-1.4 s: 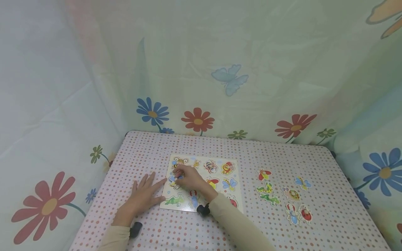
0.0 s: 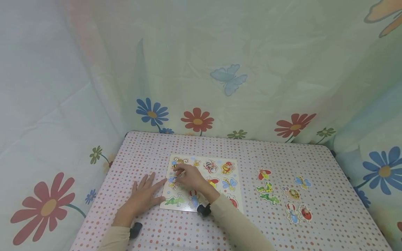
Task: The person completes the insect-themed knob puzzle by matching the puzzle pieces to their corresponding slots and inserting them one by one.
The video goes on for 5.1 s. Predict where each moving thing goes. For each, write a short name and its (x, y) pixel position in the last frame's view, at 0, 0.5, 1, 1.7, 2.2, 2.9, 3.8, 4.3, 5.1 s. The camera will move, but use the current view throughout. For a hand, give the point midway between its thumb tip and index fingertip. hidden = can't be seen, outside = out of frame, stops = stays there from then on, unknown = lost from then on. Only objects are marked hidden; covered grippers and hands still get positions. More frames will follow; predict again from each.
green caterpillar puzzle piece: (265, 189) (265, 189) (265, 189) (265, 189) (265, 189) (264, 189) (262, 187) (247, 184) (212, 180)
right hand: (183, 176) (198, 171) (215, 174) (246, 175) (272, 179) (273, 185) (271, 183) (257, 179) (221, 175)

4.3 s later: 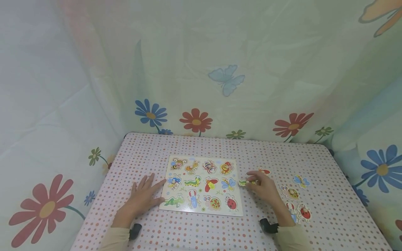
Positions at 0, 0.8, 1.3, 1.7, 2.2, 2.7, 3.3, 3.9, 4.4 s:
green caterpillar puzzle piece: (246, 183) (211, 180) (196, 178) (192, 182) stops
right hand: (256, 179) (220, 175) (204, 175) (200, 178) (199, 179) (199, 179) (209, 174) (228, 172) (249, 168)

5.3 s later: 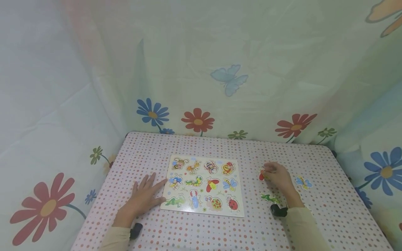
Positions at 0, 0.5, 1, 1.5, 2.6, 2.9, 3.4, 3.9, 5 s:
red and yellow firefly puzzle piece: (264, 175) (264, 175) (261, 176) (250, 177) (215, 182) (213, 183) stops
right hand: (273, 169) (273, 170) (270, 170) (258, 172) (222, 178) (220, 177) (219, 179) (219, 180) (229, 175)

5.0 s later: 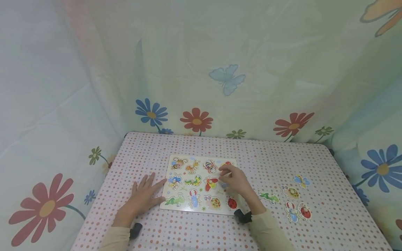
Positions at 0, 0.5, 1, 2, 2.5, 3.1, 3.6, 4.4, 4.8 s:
blue-winged dragonfly puzzle piece: (301, 181) (301, 181) (301, 181) (300, 180) (300, 180) (300, 180) (298, 179) (268, 176) (251, 177)
right hand: (228, 174) (247, 173) (284, 173) (318, 176) (314, 179) (315, 179) (314, 177) (281, 173) (262, 173)

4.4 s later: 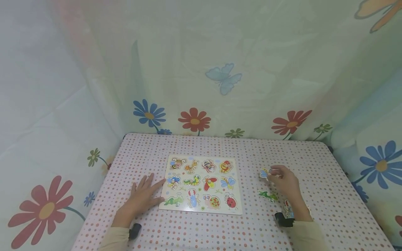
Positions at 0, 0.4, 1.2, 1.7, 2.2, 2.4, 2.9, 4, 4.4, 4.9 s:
blue-winged dragonfly puzzle piece: (267, 174) (249, 176) (228, 181) stops
right hand: (279, 171) (261, 172) (240, 177) (238, 179) (237, 180) (237, 180) (237, 180) (268, 181) (278, 186) (277, 190)

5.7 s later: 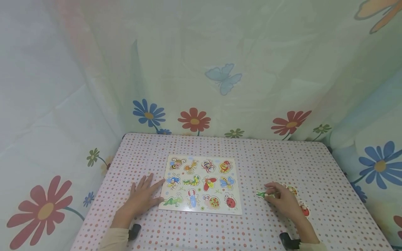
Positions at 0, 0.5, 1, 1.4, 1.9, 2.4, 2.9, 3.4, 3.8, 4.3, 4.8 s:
green grasshopper puzzle piece: (264, 195) (255, 194) (233, 191) (212, 191) (188, 195) (173, 198) (170, 201) stops
right hand: (274, 192) (266, 188) (244, 186) (222, 186) (197, 189) (181, 193) (179, 196) (178, 198) (178, 198) (182, 194) (204, 185)

